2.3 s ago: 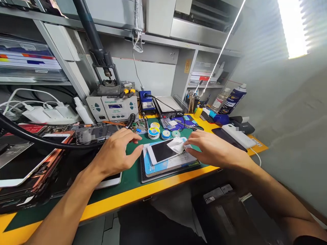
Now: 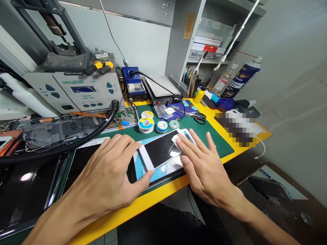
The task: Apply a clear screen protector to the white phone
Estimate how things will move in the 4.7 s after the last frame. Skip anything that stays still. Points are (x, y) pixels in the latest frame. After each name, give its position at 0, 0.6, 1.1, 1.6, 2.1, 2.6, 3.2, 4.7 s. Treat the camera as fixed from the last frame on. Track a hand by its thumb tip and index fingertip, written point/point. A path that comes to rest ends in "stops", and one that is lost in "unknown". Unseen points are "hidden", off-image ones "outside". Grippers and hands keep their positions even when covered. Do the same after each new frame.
white cleaning wipe: (177, 141) (180, 143) (162, 150) (172, 138) (169, 139) (141, 150) (163, 138) (151, 160)
left hand: (146, 167)/(142, 151) (148, 167)/(142, 152) (148, 167)/(145, 151) (151, 168)/(145, 150) (153, 170)/(144, 153) (139, 166)/(136, 156) (151, 170)/(138, 154) (150, 167)/(142, 152)
right hand: (181, 159)/(174, 140) (189, 160)/(179, 143) (170, 170)/(161, 150) (170, 158)/(163, 142) (174, 150)/(165, 137) (145, 168)/(142, 146) (163, 156)/(158, 137) (154, 195)/(150, 160)

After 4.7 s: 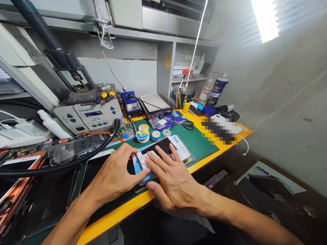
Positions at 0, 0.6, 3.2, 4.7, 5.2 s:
white cleaning wipe: (146, 160) (172, 149) stops
right hand: (150, 185)/(146, 160) (181, 162)/(171, 148) (185, 162)/(175, 147) stops

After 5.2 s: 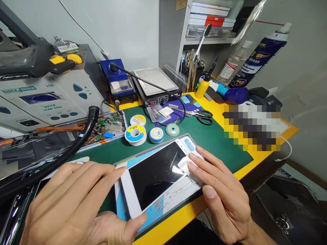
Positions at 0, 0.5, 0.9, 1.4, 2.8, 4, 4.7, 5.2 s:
white smartphone: (157, 174) (157, 174) (156, 173) (156, 176) (158, 179) (155, 177) (155, 173) (157, 165)
white cleaning wipe: (185, 165) (185, 165) (185, 166) (186, 166) (184, 169) (174, 160) (123, 204) (109, 204)
right hand: (207, 190)/(192, 168) (206, 190)/(192, 169) (202, 191)/(187, 170) (200, 193)/(189, 172) (200, 193)/(184, 171) (177, 189)/(165, 163) (146, 243)/(128, 209) (121, 230)/(110, 193)

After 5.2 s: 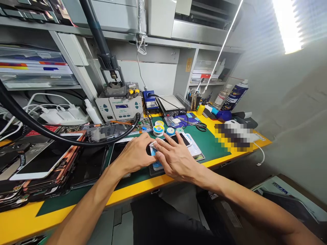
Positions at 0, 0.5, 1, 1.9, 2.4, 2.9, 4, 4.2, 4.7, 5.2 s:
white smartphone: (171, 140) (172, 141) (168, 146) (170, 145) (173, 144) stops
white cleaning wipe: (153, 146) (156, 147) (172, 135) (180, 134) (180, 145) (186, 144) stops
left hand: (157, 153)/(155, 146) (156, 156)/(158, 133) (162, 155)/(156, 134) (162, 156)/(157, 135) (161, 154)/(159, 136) (161, 155)/(161, 135) (162, 154)/(160, 136) (162, 154)/(160, 135) (161, 155)/(163, 135) (162, 154)/(160, 135)
right hand: (158, 154)/(151, 145) (162, 159)/(155, 150) (173, 145)/(170, 136) (182, 144)/(176, 137) (187, 159)/(180, 147) (194, 157)/(188, 145) stops

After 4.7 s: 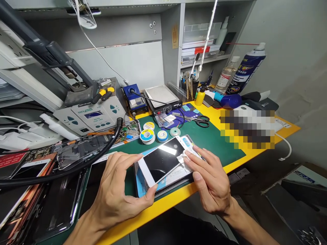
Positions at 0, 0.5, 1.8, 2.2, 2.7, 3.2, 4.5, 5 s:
white cleaning wipe: (183, 160) (183, 159) (182, 159) (182, 159) (180, 157) (191, 163) stops
left hand: (149, 179)/(143, 156) (149, 178)/(140, 156) (148, 178)/(142, 154) (147, 178)/(144, 156) (148, 177)/(145, 157) (148, 177)/(143, 162) (146, 179)/(137, 163) (147, 179)/(139, 164)
right hand: (197, 175)/(185, 161) (197, 174)/(186, 159) (197, 176)/(185, 161) (197, 176)/(185, 161) (196, 170)/(182, 158) (211, 168)/(194, 158) (212, 165)/(196, 154) (207, 167)/(193, 155)

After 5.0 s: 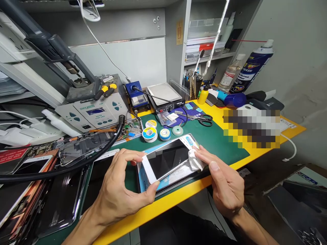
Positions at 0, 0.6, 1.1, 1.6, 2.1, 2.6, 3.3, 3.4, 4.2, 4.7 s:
left hand: (150, 177)/(143, 162) (149, 177)/(144, 164) (150, 177)/(145, 167) (149, 177)/(144, 167) (149, 178)/(144, 168) (149, 177)/(144, 168) (150, 177)/(143, 169) (150, 176)/(143, 169) stops
right hand: (212, 166)/(197, 154) (208, 170)/(195, 155) (207, 171)/(195, 156) (207, 171)/(195, 156) (206, 171)/(195, 156) (206, 171)/(195, 155) (207, 171)/(196, 155) (207, 171)/(196, 155) (207, 170)/(196, 155) (207, 168)/(196, 154)

